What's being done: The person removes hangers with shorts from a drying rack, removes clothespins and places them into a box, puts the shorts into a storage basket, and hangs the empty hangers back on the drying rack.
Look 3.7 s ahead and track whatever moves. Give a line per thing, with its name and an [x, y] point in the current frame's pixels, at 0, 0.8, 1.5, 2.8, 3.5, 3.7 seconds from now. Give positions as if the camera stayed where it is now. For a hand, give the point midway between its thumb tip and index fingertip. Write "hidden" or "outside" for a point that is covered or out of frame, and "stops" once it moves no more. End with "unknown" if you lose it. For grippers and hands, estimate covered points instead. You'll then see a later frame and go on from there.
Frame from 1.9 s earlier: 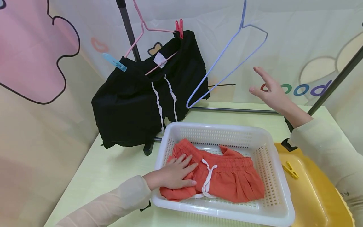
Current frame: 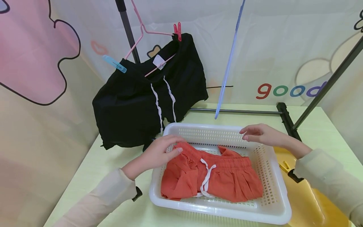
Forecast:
left hand: [186, 144] [166, 113] [146, 88] [115, 46] [127, 51] [129, 53]

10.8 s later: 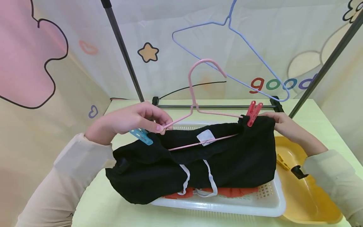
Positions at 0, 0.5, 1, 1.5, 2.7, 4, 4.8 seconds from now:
red clothespin: hidden [252, 125] [247, 127] [244, 127] [240, 129] [242, 130] [243, 134]
blue clothespin: hidden [152, 138] [155, 138] [157, 139] [160, 137] stops

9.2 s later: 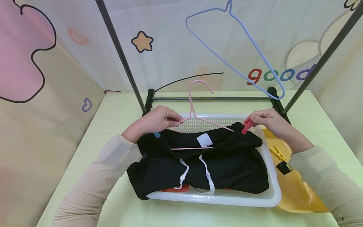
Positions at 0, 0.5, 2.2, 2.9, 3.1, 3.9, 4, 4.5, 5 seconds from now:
red clothespin: [248, 125] [250, 126] [264, 115] [267, 119] [268, 121] [274, 127] [275, 128] [276, 137] [278, 148]
right hand: [245, 120] [247, 120] [264, 110] [264, 114] [265, 115] [268, 122] [269, 122] [268, 131] [268, 140]

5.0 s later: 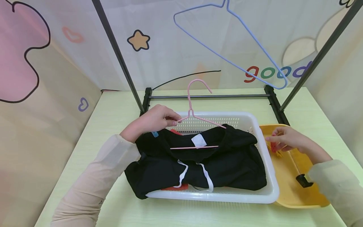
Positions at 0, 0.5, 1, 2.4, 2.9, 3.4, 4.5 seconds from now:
red clothespin: [275, 145] [278, 155] [280, 161] hidden hidden hidden [281, 168]
right hand: [265, 137] [266, 147] [267, 152] unknown

